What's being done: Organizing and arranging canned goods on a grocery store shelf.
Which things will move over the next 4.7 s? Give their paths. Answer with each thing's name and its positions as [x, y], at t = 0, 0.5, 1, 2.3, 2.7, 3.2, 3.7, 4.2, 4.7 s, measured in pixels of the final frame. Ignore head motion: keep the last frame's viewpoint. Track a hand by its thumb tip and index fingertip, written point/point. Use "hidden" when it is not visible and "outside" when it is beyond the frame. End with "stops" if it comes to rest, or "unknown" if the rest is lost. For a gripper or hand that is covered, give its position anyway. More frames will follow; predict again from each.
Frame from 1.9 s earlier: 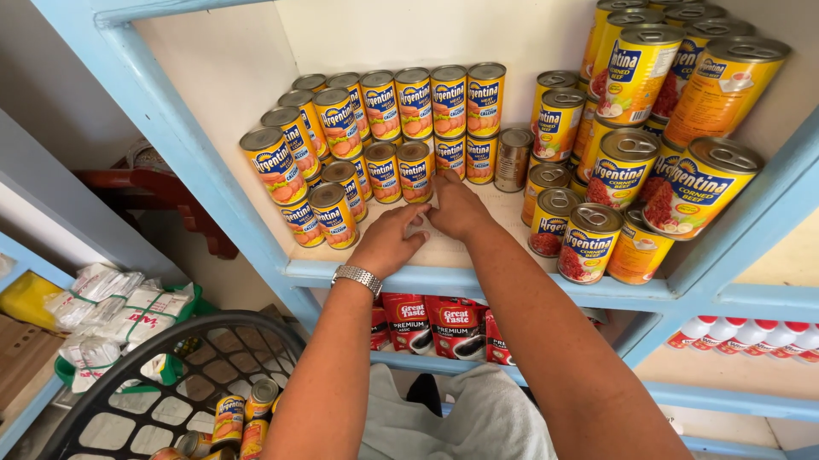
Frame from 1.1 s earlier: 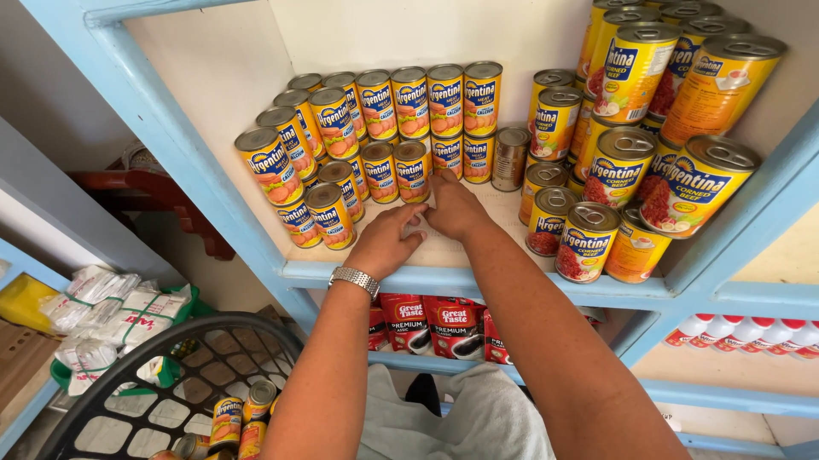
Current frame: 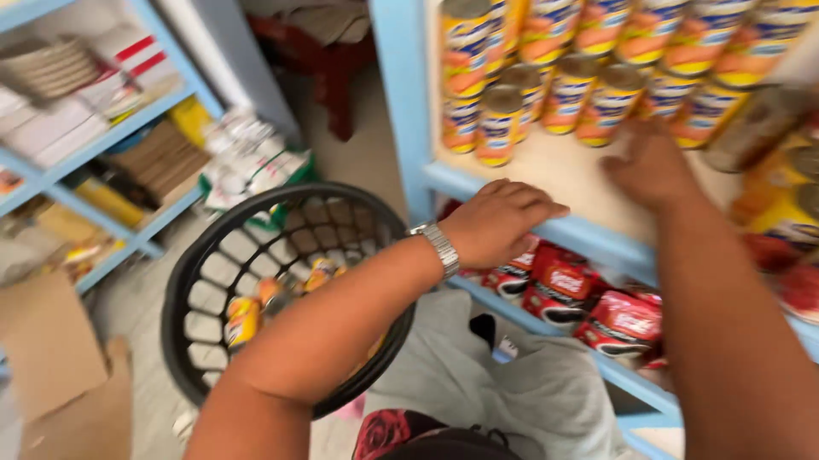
small yellow Argentina meat loaf can: hidden hidden hidden [421, 313] [500, 280] [654, 225] [666, 199] [745, 131] [810, 69]
left hand: [531, 231]/[557, 214] [370, 301]/[387, 285] [307, 313]/[318, 304] [410, 324]/[431, 281] [455, 309]/[474, 256] [602, 262]/[602, 203] [627, 238]/[642, 146] [686, 171]/[706, 96] [737, 115]/[760, 47]
right hand: [607, 166]/[617, 131] [636, 157]/[641, 143] [473, 271]/[461, 244] [449, 349]/[443, 295] [524, 295]/[518, 260] [632, 255]/[651, 201] [620, 250]/[642, 216] [689, 182]/[717, 142] [734, 128]/[785, 105]

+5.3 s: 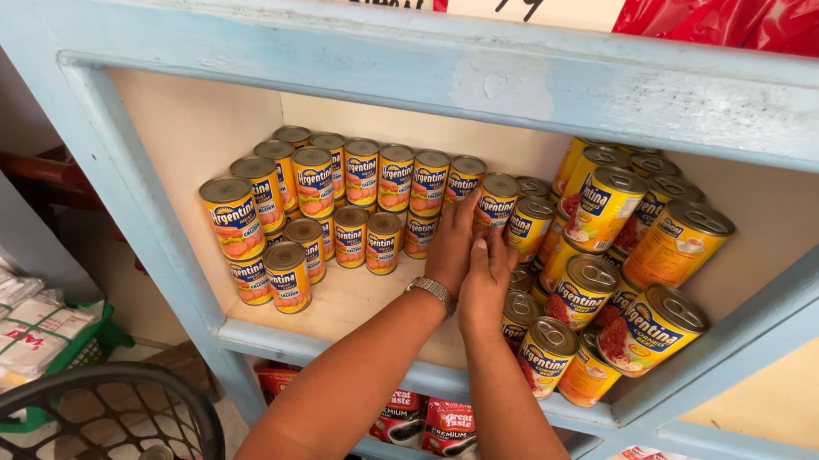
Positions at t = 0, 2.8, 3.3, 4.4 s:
small yellow Argentina meat loaf can: hidden hidden outside [377, 309]
left hand: [483, 231]/[474, 189] outside outside [357, 367]/[347, 296]

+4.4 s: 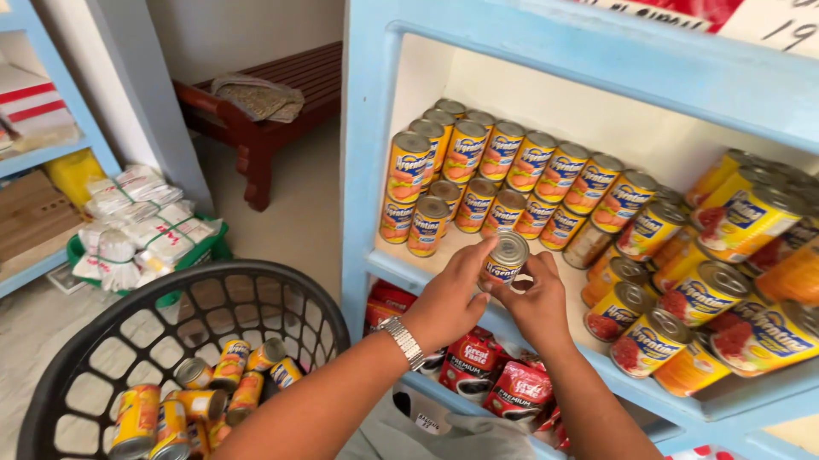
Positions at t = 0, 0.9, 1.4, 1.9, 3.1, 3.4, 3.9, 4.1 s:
small yellow Argentina meat loaf can: [507, 257] [526, 228] [527, 225] [531, 221] [534, 240] stops
small yellow Argentina meat loaf can: [274, 419] [274, 419] [274, 419] [274, 419] [301, 443] [290, 444] [289, 453] [290, 437]
left hand: [485, 299]/[495, 238] [511, 273]/[509, 218] [518, 280]/[519, 233] [531, 286]/[532, 238] outside/[307, 430] outside/[299, 430] outside/[301, 432] [283, 459]/[293, 414]
right hand: [487, 286]/[500, 261] [509, 249]/[526, 240] [519, 249]/[538, 234] [528, 247]/[537, 231] unknown

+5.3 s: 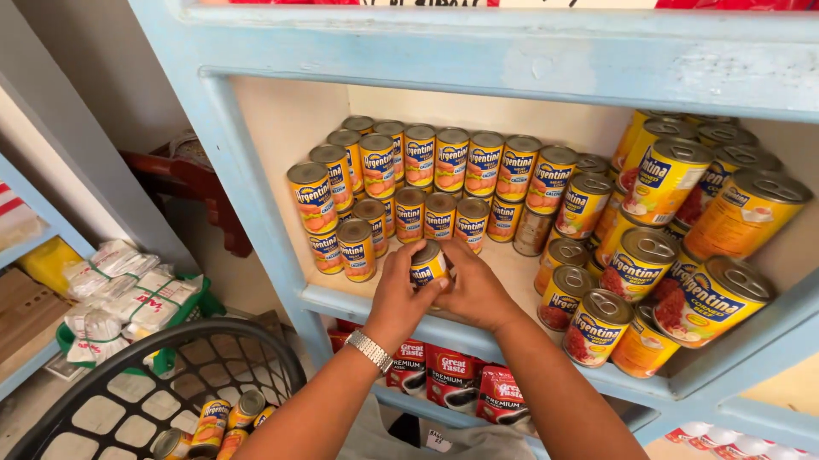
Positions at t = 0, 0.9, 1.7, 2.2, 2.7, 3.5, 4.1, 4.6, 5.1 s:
small yellow Argentina meat loaf can: [427, 266] [473, 251] [486, 235] [487, 222] stops
small yellow Argentina meat loaf can: outside outside outside outside outside outside outside [124, 455] outside
left hand: [441, 281]/[421, 239] [457, 284]/[455, 235] [476, 299]/[479, 248] [481, 298]/[482, 244] [482, 296]/[476, 282] [368, 367]/[389, 340] outside/[220, 456] outside outside
right hand: [427, 296]/[428, 243] [462, 267]/[477, 236] [473, 243]/[492, 235] [490, 246]/[505, 218] [470, 240]/[472, 231] [466, 275]/[470, 261] unknown

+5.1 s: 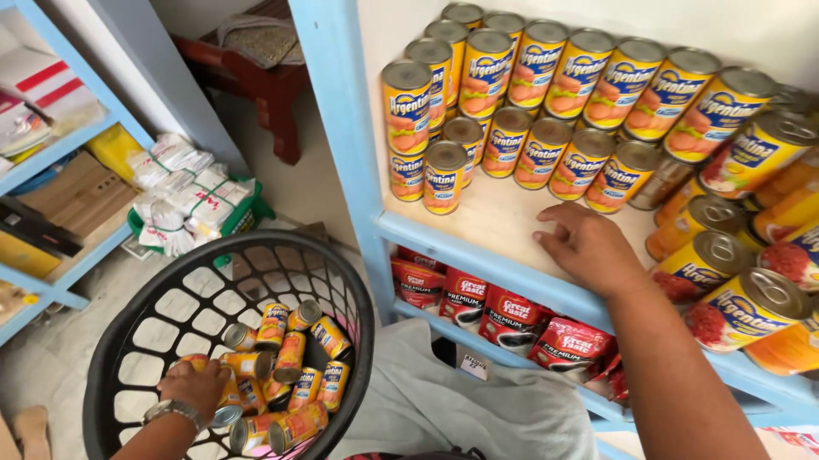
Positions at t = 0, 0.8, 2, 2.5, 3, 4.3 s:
small yellow Argentina meat loaf can: [191, 372] [209, 372] [462, 341] [496, 347] [509, 338] [616, 258]
left hand: [210, 399]/[223, 371] [222, 392]/[235, 364] [432, 339]/[436, 279] [464, 353]/[473, 294] [476, 335]/[480, 284] [585, 282]/[610, 231]
right hand: [539, 239]/[542, 219] [543, 240]/[544, 219] [478, 366]/[494, 309] [519, 364]/[510, 318] [508, 370]/[529, 319] [585, 287]/[616, 254]

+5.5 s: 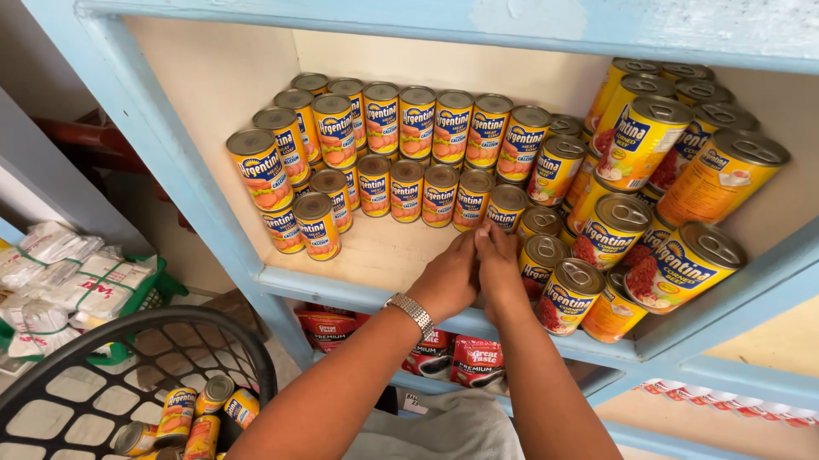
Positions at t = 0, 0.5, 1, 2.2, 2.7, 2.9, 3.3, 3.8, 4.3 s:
small yellow Argentina meat loaf can: outside outside outside outside outside outside outside [217, 426] [299, 399]
left hand: [480, 271]/[485, 228] [477, 279]/[476, 264] [401, 361]/[426, 341] outside outside outside/[215, 450] [229, 439]/[261, 406] [267, 403]/[289, 350] [359, 402]/[359, 345]
right hand: [482, 233]/[476, 222] [481, 231]/[478, 219] [481, 253]/[484, 236] [505, 267]/[504, 255] [486, 274]/[488, 261] [477, 273]/[477, 260] [317, 430]/[306, 370] [343, 408]/[349, 352] [374, 393]/[392, 330]

